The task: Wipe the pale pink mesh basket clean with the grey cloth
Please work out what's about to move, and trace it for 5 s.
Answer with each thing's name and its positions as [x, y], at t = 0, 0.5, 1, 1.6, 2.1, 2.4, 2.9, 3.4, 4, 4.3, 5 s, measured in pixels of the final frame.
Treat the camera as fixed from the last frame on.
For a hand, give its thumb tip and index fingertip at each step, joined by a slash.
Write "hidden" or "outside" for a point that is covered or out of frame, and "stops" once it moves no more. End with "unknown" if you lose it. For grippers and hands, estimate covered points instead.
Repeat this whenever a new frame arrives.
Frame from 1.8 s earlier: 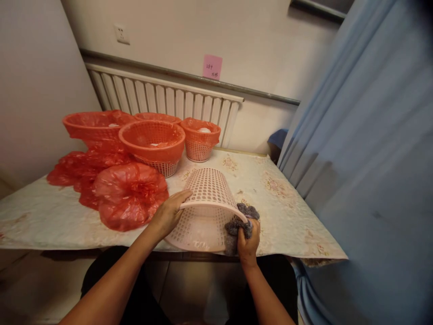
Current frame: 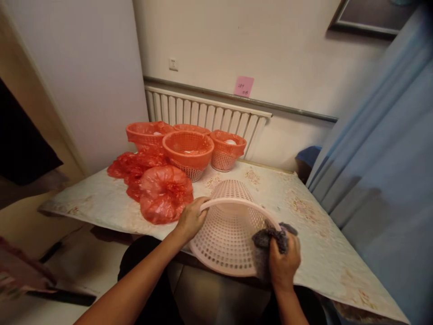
pale pink mesh basket: [231, 226] [236, 224] [237, 225] [224, 224] [223, 223] [245, 205] [242, 215] [241, 214] [237, 211] [237, 213] [241, 215]
grey cloth: [271, 244] [268, 219] [262, 261] [262, 264] [254, 276] [267, 274] [247, 235] [247, 225] [260, 214] [261, 221] [249, 214]
left hand: [204, 209]/[213, 201] [212, 214]/[224, 202] [207, 214]/[210, 200] [258, 255]/[256, 245] [251, 249]/[250, 252] [233, 225]/[237, 226] [228, 232]/[232, 230] [227, 228]/[231, 227] [228, 230]/[229, 235] [234, 215]/[238, 216] [229, 218]/[233, 219]
right hand: [273, 237]/[277, 229] [263, 232]/[261, 220] [271, 255]/[278, 250] [250, 262]/[259, 254] [242, 276]/[249, 263] [273, 271]/[274, 260] [240, 235]/[239, 220] [240, 214]/[234, 198] [256, 192]/[256, 183] [255, 202]/[256, 191] [238, 196]/[234, 184]

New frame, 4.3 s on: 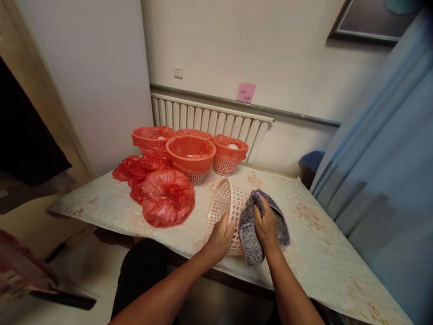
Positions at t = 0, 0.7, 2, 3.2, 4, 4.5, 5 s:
pale pink mesh basket: [238, 217] [242, 220] [243, 218] [244, 212] [246, 221] [247, 223] [244, 222]
grey cloth: [262, 226] [250, 219] [246, 220] [246, 230] [250, 220] [284, 215] [269, 225]
left hand: [234, 219]/[239, 220] [229, 222]/[234, 223] [224, 227]/[228, 227] [223, 233]/[227, 227] [241, 231]/[240, 215] [239, 235]/[240, 220] [235, 239]/[239, 228]
right hand: [256, 206]/[257, 196] [239, 200]/[236, 188] [237, 206]/[232, 190] [239, 226]/[238, 209] [239, 198]/[236, 187] [289, 208]/[279, 205] [275, 212]/[273, 200]

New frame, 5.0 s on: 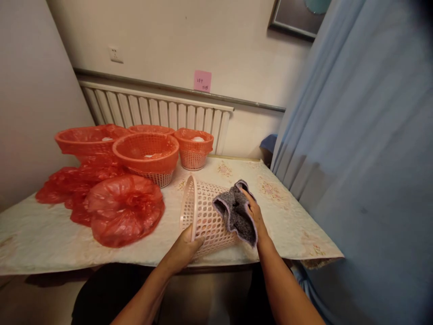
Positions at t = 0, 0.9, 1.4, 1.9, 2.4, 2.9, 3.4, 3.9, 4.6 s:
grey cloth: [237, 213] [210, 201] [212, 203] [247, 207] [202, 224] [206, 205] [239, 204] [233, 220] [240, 203]
left hand: [206, 237]/[210, 224] [206, 244]/[212, 232] [214, 222]/[216, 208] [205, 226]/[208, 213] [207, 230]/[209, 220] [209, 244]/[214, 236] [208, 232]/[211, 217] [203, 232]/[206, 224] [200, 235]/[204, 229]
right hand: [240, 200]/[238, 189] [202, 190]/[203, 175] [212, 199]/[203, 183] [253, 207]/[251, 193] [204, 225]/[199, 205] [205, 197]/[201, 181] [237, 202]/[230, 189] [234, 220]/[233, 204] [241, 198]/[236, 186]

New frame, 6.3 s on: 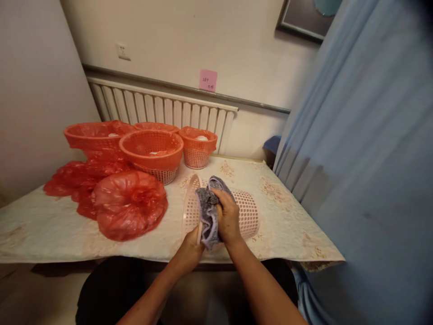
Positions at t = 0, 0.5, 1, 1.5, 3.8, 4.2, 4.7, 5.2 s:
grey cloth: [212, 209] [248, 224] [204, 223] [211, 207] [207, 225] [248, 212] [225, 229] [207, 202]
right hand: [220, 206]/[211, 190] [259, 223]/[261, 208] [210, 227]/[206, 207] [217, 206]/[210, 189] [214, 215]/[203, 202] [251, 199]/[245, 192] [233, 223]/[228, 209] [206, 190]/[200, 180]

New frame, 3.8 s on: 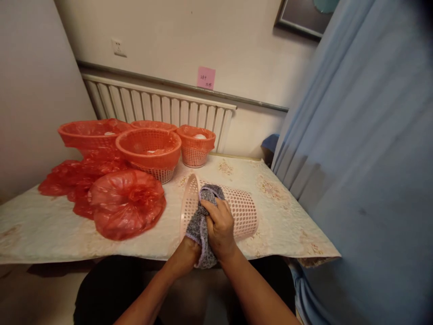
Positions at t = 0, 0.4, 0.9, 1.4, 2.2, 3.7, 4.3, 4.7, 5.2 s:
pale pink mesh basket: [219, 211] [214, 212] [216, 207] [216, 205] [219, 207] [208, 196] [204, 199] stops
grey cloth: [205, 222] [246, 209] [223, 227] [205, 200] [211, 210] [192, 206] [206, 197] [242, 214] [195, 213]
left hand: [207, 238]/[212, 225] [206, 241]/[213, 226] [207, 236]/[212, 228] [202, 231]/[207, 226] [205, 227]/[208, 218] [197, 214]/[203, 204] [196, 220]/[202, 216] [196, 223]/[203, 218] [196, 225]/[203, 226]
right hand: [212, 212]/[201, 199] [249, 196]/[243, 189] [231, 220]/[226, 207] [204, 188]/[198, 178] [215, 200]/[207, 190] [196, 195]/[196, 185] [210, 182]/[208, 174] [247, 200]/[248, 193] [203, 206]/[203, 195]

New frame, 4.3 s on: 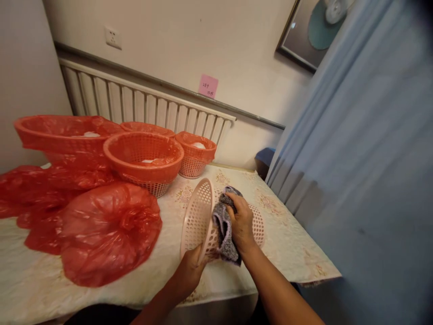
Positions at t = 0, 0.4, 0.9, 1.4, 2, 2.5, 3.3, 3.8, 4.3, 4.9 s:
pale pink mesh basket: [218, 224] [220, 224] [218, 221] [218, 223] [217, 227] [216, 226] [215, 229] [223, 230] [229, 228] [229, 226]
grey cloth: [226, 224] [260, 240] [218, 247] [219, 222] [231, 232] [256, 242] [217, 229] [220, 236] [236, 235] [258, 243]
left hand: [212, 253]/[217, 246] [212, 256]/[218, 247] [214, 260]/[220, 260] unknown
right hand: [229, 204]/[226, 194] [265, 224]/[264, 214] [226, 237]/[226, 223] [219, 203]/[217, 193] [232, 220]/[227, 208] [262, 232]/[263, 221] [219, 202]/[219, 191] [223, 213]/[221, 201] [237, 221]/[231, 208] [265, 232]/[262, 222]

